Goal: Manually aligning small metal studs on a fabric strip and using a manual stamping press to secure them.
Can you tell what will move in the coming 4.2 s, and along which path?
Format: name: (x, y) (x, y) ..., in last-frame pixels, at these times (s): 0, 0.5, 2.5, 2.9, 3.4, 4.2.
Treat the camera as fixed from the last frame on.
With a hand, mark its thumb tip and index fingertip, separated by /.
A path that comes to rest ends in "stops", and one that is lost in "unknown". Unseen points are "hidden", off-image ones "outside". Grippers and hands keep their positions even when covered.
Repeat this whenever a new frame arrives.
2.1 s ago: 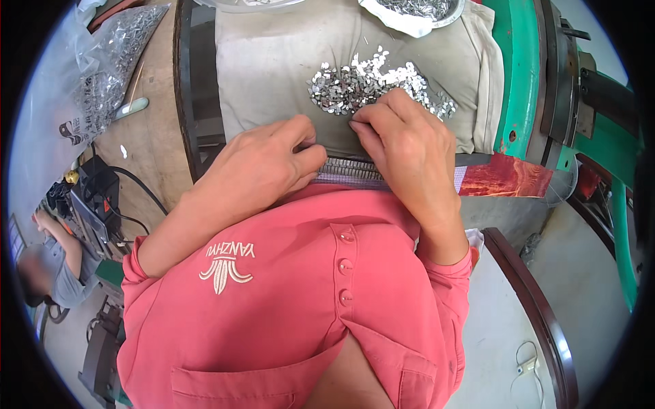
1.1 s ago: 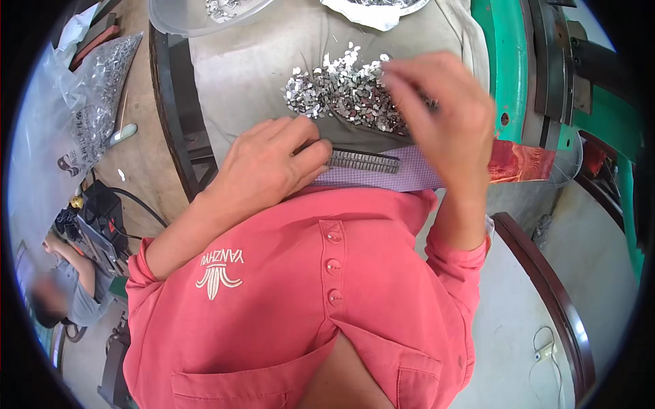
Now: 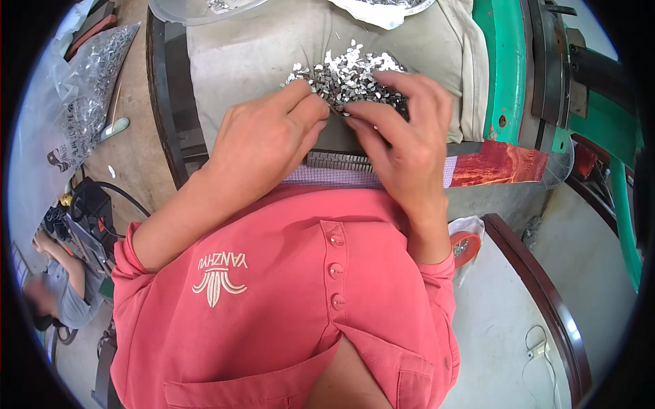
left hand: (316, 125)/(316, 115) (309, 129)/(306, 119) (287, 136)/(294, 119) stops
right hand: (357, 121)/(359, 108) (362, 133)/(366, 124) (338, 169)/(341, 162) (334, 122)/(330, 113) (348, 131)/(349, 122) (368, 140)/(368, 132)

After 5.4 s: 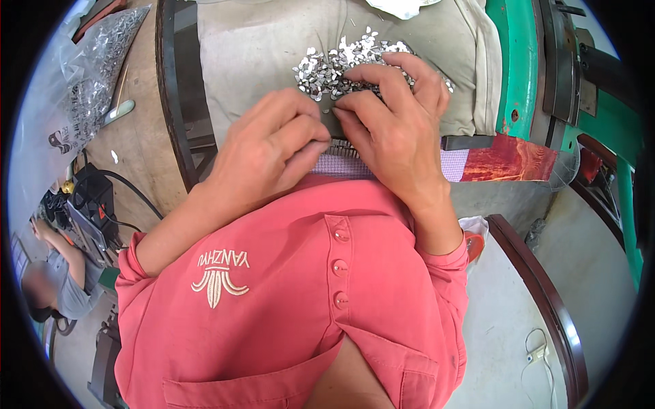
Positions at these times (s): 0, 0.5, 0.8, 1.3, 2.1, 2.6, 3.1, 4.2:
left hand: (312, 144)/(316, 132) (317, 154)/(321, 143) (294, 138)/(296, 120) (302, 106)/(304, 95) (283, 124)/(296, 110) (299, 113)/(301, 103) (305, 124)/(310, 112) (333, 154)/(337, 140)
right hand: (347, 112)/(347, 107) (371, 158)/(374, 148) (342, 122)/(339, 113) (384, 150)/(390, 146) (374, 118)/(368, 111) (367, 119)/(369, 113) (389, 144)/(394, 138) (379, 134)/(384, 131)

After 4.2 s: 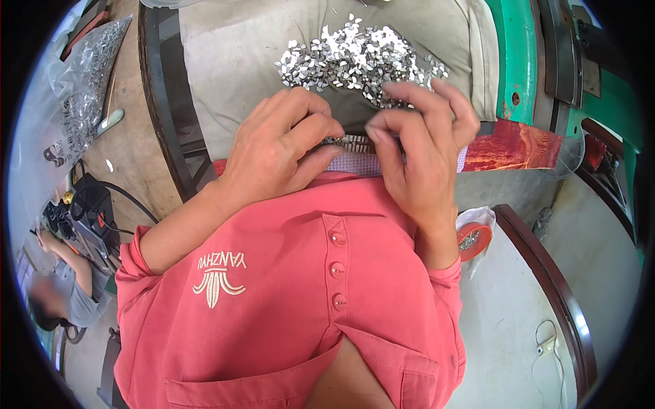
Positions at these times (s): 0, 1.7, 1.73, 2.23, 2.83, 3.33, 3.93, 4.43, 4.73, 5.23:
left hand: (326, 150)/(329, 135) (301, 109)/(306, 92) (302, 107)/(308, 90) (311, 99)/(308, 90) (311, 101)/(311, 89) (313, 111)/(312, 104) (324, 131)/(330, 118) (311, 121)/(318, 109) (319, 136)/(326, 123) (314, 124)/(317, 111)
right hand: (374, 127)/(378, 123) (382, 112)/(382, 102) (384, 112)/(385, 102) (385, 114)/(383, 108) (361, 104)/(362, 94) (384, 109)/(387, 106) (389, 145)/(395, 136) (368, 127)/(365, 117) (370, 125)/(371, 118) (359, 121)/(361, 116)

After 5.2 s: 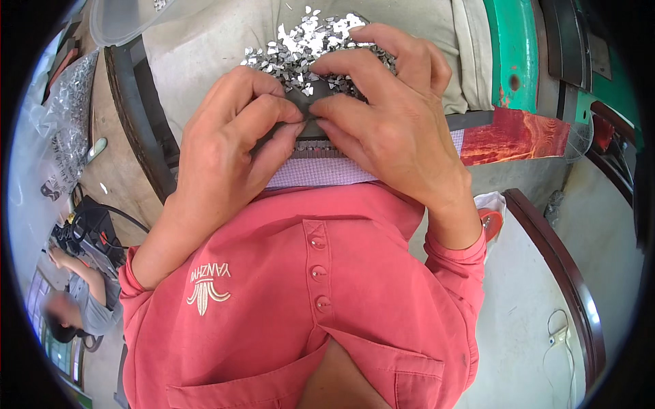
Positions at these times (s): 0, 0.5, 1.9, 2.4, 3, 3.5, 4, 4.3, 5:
dark slotted metal jig bar: (325, 149) (325, 149) (343, 148) (355, 152) (338, 150) (329, 153) (334, 152) stops
left hand: (286, 130)/(286, 118) (292, 134)/(290, 121) (309, 147)/(315, 135) (336, 157)/(338, 144) (323, 164)/(321, 142) (301, 173)/(297, 146) (303, 165)/(301, 154) (305, 167)/(303, 153) (319, 170)/(318, 151)
right hand: (337, 121)/(337, 116) (381, 123)/(378, 114) (366, 123)/(370, 116) (361, 118)/(360, 109) (375, 128)/(372, 119) (347, 107)/(342, 99) (370, 128)/(371, 124) (372, 163)/(369, 153) (343, 110)/(336, 104)

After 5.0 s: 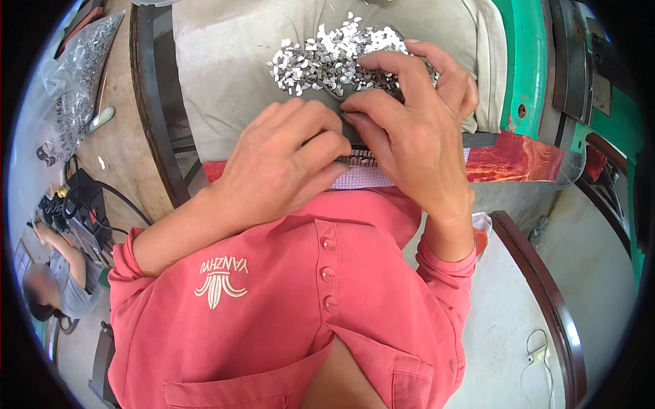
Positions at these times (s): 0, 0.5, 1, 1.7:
dark slotted metal jig bar: (352, 156) (355, 158) (355, 156) (333, 155)
left hand: (331, 172)/(336, 152) (331, 166)/(338, 155) (335, 166)/(340, 155) (294, 128)/(302, 105)
right hand: (363, 116)/(359, 109) (360, 103)/(359, 99) (387, 172)/(390, 168) (381, 153)/(382, 149)

